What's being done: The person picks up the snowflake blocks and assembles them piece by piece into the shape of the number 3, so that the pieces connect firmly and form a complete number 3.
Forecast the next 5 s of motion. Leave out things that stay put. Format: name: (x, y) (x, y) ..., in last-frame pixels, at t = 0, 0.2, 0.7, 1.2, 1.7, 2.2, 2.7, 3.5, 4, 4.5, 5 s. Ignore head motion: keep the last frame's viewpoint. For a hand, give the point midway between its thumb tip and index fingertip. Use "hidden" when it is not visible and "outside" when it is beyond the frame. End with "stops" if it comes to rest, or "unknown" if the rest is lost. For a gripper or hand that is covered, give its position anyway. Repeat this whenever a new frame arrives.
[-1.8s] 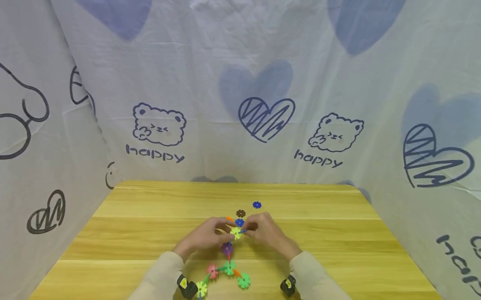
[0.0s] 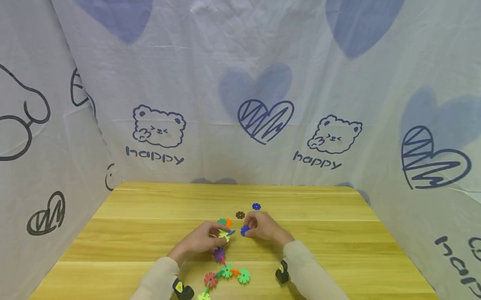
multicolored snowflake block chain: (227, 271) (226, 271) (227, 271) (227, 271) (224, 270) (223, 271) (224, 273) (224, 276) (217, 273) stops
blue snowflake block: (245, 231) (246, 232) (248, 231) (244, 230) (242, 231) (242, 234) (241, 236) (228, 231) (216, 229) stops
left hand: (229, 232) (229, 232) (230, 232) (231, 232) (231, 231) (231, 232) (231, 234) (226, 224) (215, 224) stops
right hand: (243, 227) (244, 225) (245, 223) (240, 222) (239, 223) (239, 226) (239, 228) (233, 218) (230, 217) (222, 216) (222, 219)

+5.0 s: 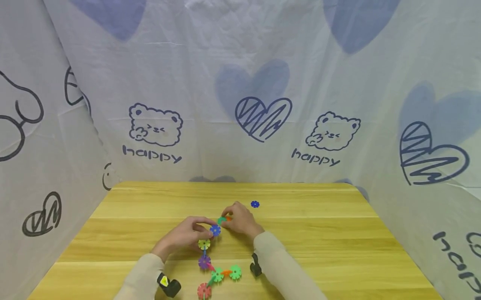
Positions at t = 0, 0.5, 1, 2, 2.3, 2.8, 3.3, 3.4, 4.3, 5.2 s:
multicolored snowflake block chain: (217, 275) (217, 276) (218, 276) (220, 273) (222, 272) (220, 269) (222, 269) (222, 270) (221, 267) (227, 266)
blue snowflake block: (216, 230) (216, 230) (215, 230) (217, 228) (218, 227) (221, 225) (221, 225) (221, 226) (218, 224) (223, 223)
green snowflake block: (222, 220) (226, 220) (228, 220) (229, 225) (228, 225) (227, 226) (227, 225) (228, 225) (226, 224) (231, 223)
left hand: (215, 225) (215, 226) (215, 225) (216, 223) (218, 222) (220, 220) (222, 221) (222, 221) (220, 220) (224, 219)
right hand: (221, 217) (225, 217) (227, 216) (229, 221) (227, 222) (227, 222) (227, 222) (229, 222) (235, 212) (241, 217)

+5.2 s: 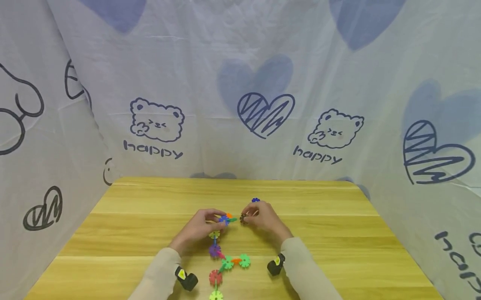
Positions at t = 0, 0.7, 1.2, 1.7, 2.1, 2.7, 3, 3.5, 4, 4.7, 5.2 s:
blue snowflake block: (224, 220) (227, 221) (227, 221) (228, 224) (227, 222) (222, 222) (218, 226) (209, 230) (204, 229) (207, 228) (208, 227)
brown snowflake block: (243, 217) (245, 218) (244, 221) (240, 222) (238, 219) (236, 217) (231, 218) (221, 219) (216, 219) (218, 217) (220, 216)
left hand: (225, 216) (228, 216) (229, 216) (229, 218) (228, 217) (223, 215) (222, 212) (219, 213) (214, 213) (217, 211) (218, 210)
right hand: (242, 214) (244, 212) (242, 214) (240, 216) (240, 214) (237, 213) (233, 214) (231, 210) (224, 212) stops

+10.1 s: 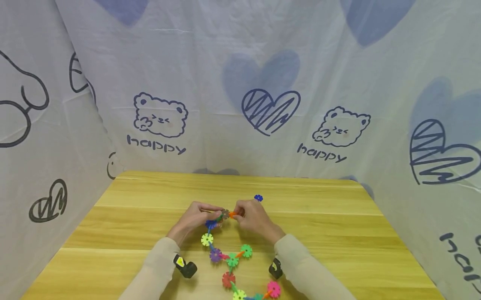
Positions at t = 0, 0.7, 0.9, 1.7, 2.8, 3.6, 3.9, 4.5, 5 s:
multicolored snowflake block chain: (232, 261) (235, 263) (235, 264) (235, 264) (239, 262) (240, 262) (241, 263) (241, 258) (235, 249)
orange snowflake block: (232, 215) (232, 215) (232, 216) (232, 217) (229, 217) (232, 217) (232, 218) (233, 214) (220, 209)
blue snowflake block: (259, 197) (259, 197) (259, 197) (256, 200) (248, 215) (239, 217) (240, 219) (241, 216) (228, 207)
right hand: (233, 213) (236, 214) (237, 214) (247, 197) (243, 207) (237, 212) (237, 212) (239, 209) (244, 210)

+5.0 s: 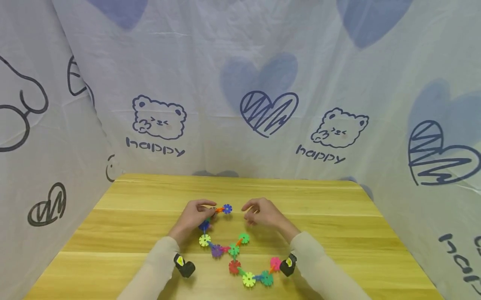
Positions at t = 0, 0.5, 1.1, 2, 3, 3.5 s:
multicolored snowflake block chain: (234, 251) (226, 237) (225, 239) (229, 221) (240, 203) (243, 217)
blue snowflake block: (204, 226) (191, 224) (187, 235) (188, 217) (209, 187) (226, 191)
green snowflake block: hidden hidden hidden (188, 210) (210, 199) (220, 194)
brown snowflake block: hidden hidden (190, 222) hidden hidden (215, 196)
orange snowflake block: (219, 210) (203, 208) (197, 216) (197, 206) (202, 208) hidden
blue snowflake block: (227, 208) (210, 207) (204, 213) (203, 205) (205, 214) (212, 209)
left hand: (215, 205) (201, 204) (190, 218) (190, 208) (205, 193) (216, 190)
right hand: (243, 211) (255, 230) (257, 239) (260, 224) (270, 216) (256, 233)

